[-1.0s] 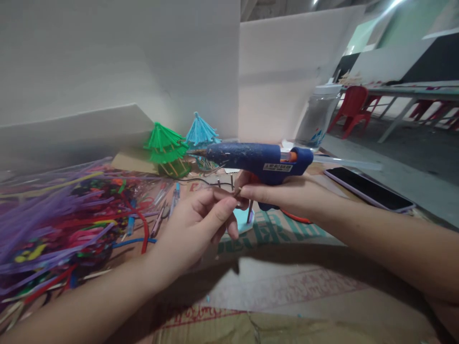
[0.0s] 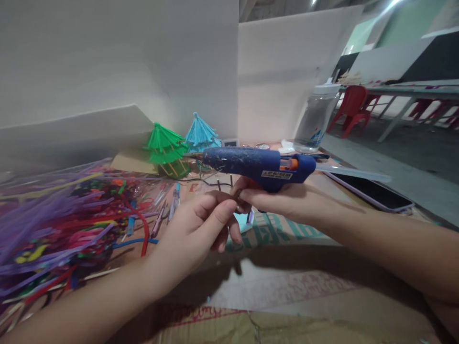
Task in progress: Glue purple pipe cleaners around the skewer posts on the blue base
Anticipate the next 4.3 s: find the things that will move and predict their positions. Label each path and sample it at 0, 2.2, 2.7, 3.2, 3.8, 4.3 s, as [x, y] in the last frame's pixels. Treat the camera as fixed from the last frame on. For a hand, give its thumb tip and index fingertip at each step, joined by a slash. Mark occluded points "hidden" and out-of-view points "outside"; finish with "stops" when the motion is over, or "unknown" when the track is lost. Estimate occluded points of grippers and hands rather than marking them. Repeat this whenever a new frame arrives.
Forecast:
blue hot glue gun: [260, 167] hidden hidden [268, 173] [244, 144] [242, 155]
brown skewer stick: [235, 196] [182, 169] [182, 169] [180, 169] [197, 182] [206, 197]
left hand: [238, 199]/[241, 216] [170, 138]/[179, 159] [171, 136]/[178, 159] [169, 135]/[174, 159] [183, 146]/[182, 151] [201, 162]/[204, 167]

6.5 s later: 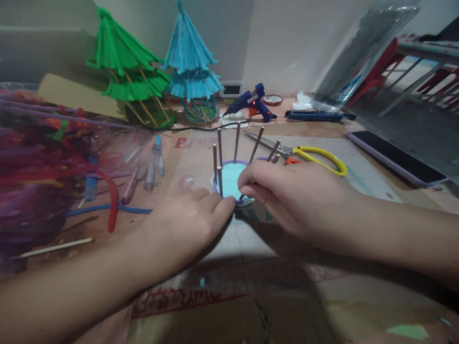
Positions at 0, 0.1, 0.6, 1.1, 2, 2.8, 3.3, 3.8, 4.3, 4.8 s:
brown skewer stick: [242, 195] [242, 195] [244, 193] [244, 193] [232, 174] stops
blue base with skewer posts and purple rim: [234, 183] [234, 183] [234, 183] [233, 182] [249, 184] [238, 183] [237, 182] [239, 173] stops
left hand: [216, 213]/[225, 210] [215, 213]/[226, 207] [219, 220]/[229, 211] [219, 219]/[230, 211] [234, 194]/[259, 167] [223, 218]/[228, 212] [220, 210]/[221, 203] [212, 192]/[218, 184] [219, 190]/[223, 187] [219, 191]/[207, 189]
right hand: [248, 191]/[244, 192] [247, 189]/[243, 191] [248, 182]/[245, 187] [247, 183]/[240, 184] [283, 181]/[294, 194] [302, 174]/[275, 174] [321, 115]/[305, 82] [270, 157]/[256, 139] [269, 157]/[259, 143] [271, 158]/[261, 146]

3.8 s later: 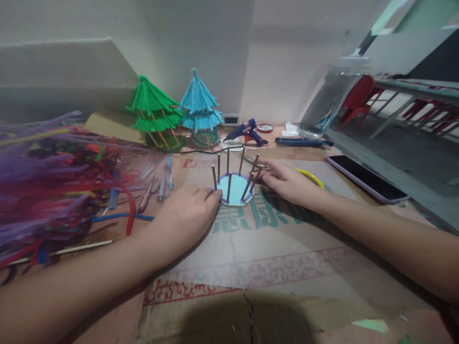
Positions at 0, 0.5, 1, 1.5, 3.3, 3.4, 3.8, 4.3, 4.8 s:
left hand: [211, 204]/[217, 198] [217, 202]/[221, 201] [218, 203]/[208, 201] [211, 202]/[212, 214] [191, 301]/[211, 253] [197, 301]/[199, 281] [212, 199]/[212, 199] [218, 202]/[214, 200] [208, 189]/[207, 190]
right hand: [259, 176]/[248, 162] [259, 176]/[251, 165] [261, 177]/[253, 167] [259, 179]/[251, 168] [261, 181]/[252, 177] [260, 181]/[251, 178] [261, 181]/[252, 179] [286, 155]/[281, 157] [261, 216]/[258, 215]

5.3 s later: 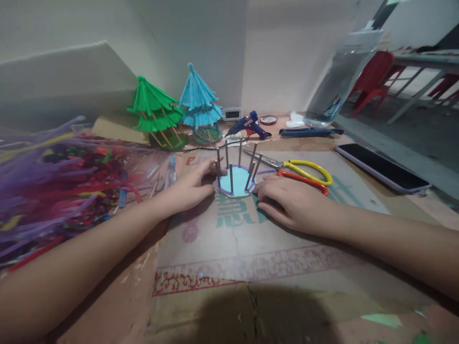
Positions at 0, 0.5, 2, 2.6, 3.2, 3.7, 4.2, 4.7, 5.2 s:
left hand: [214, 188]/[224, 159] [206, 189]/[208, 173] [237, 210]/[239, 193] [236, 210]/[240, 194] [236, 211]/[237, 200] [237, 210]/[239, 196] [236, 211]/[238, 200] [237, 210]/[239, 196] [237, 209]/[239, 197]
right hand: [260, 205]/[262, 206] [263, 198]/[261, 198] [260, 206]/[247, 202] [258, 205]/[248, 201] [258, 208]/[249, 202] [257, 207]/[248, 201] stops

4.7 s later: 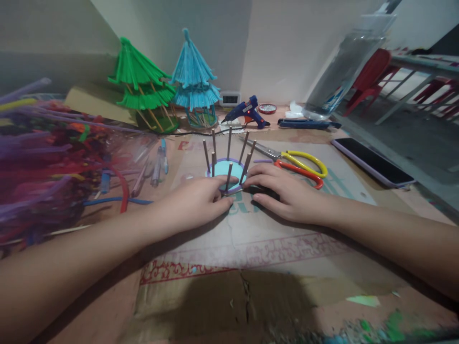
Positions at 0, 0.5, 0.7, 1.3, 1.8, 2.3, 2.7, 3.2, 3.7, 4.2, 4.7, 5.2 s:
brown skewer stick: [229, 178] [229, 178] [229, 178] [229, 178] [229, 178] [229, 178] [229, 178] [229, 178] [229, 178] [229, 178] [229, 178] [219, 162]
blue base with skewer posts and purple rim: [229, 176] [229, 176] [228, 176] [228, 174] [231, 159] [233, 157] [233, 157] [231, 157] [227, 165] stops
left hand: [232, 198]/[235, 185] [233, 198]/[235, 186] [232, 198]/[235, 185] [228, 192]/[224, 184] [211, 171]/[213, 162] [215, 173]/[212, 176] [221, 180]/[207, 190] [215, 167]/[212, 145] [203, 163]/[204, 137] [208, 167]/[221, 139] [212, 173]/[211, 173] [212, 174]/[212, 173]
right hand: [254, 196]/[243, 189] [253, 196]/[242, 188] [253, 196]/[242, 188] [265, 184]/[261, 184] [258, 183]/[253, 175] [261, 180]/[258, 179] [264, 177]/[266, 183] [255, 158]/[242, 144] [252, 161]/[246, 163] [253, 160]/[248, 164] [261, 148]/[258, 154] [214, 135]/[217, 141]

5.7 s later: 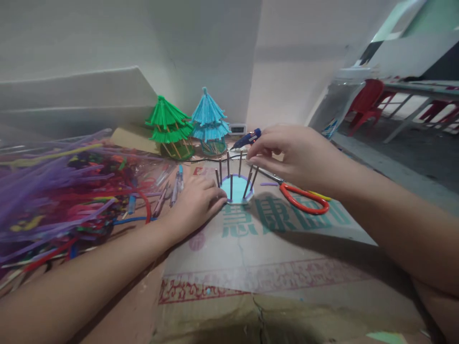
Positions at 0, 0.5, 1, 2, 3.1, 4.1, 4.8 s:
brown skewer stick: [232, 188] [232, 188] [232, 188] [232, 188] [232, 191] [233, 203] [235, 206]
short purple pipe cleaner piece: [269, 184] [268, 185] [279, 175] hidden hidden hidden hidden
left hand: [226, 199]/[224, 200] [226, 199]/[224, 200] [227, 200]/[225, 201] [227, 201]/[224, 201] [226, 197]/[220, 164] [223, 197]/[223, 162] [225, 199]/[230, 168]
right hand: [246, 157]/[251, 162] [271, 189]/[267, 183] [285, 173]/[285, 178] [261, 182]/[245, 176] [254, 196]/[241, 171] [261, 187]/[248, 164] [262, 187]/[247, 168]

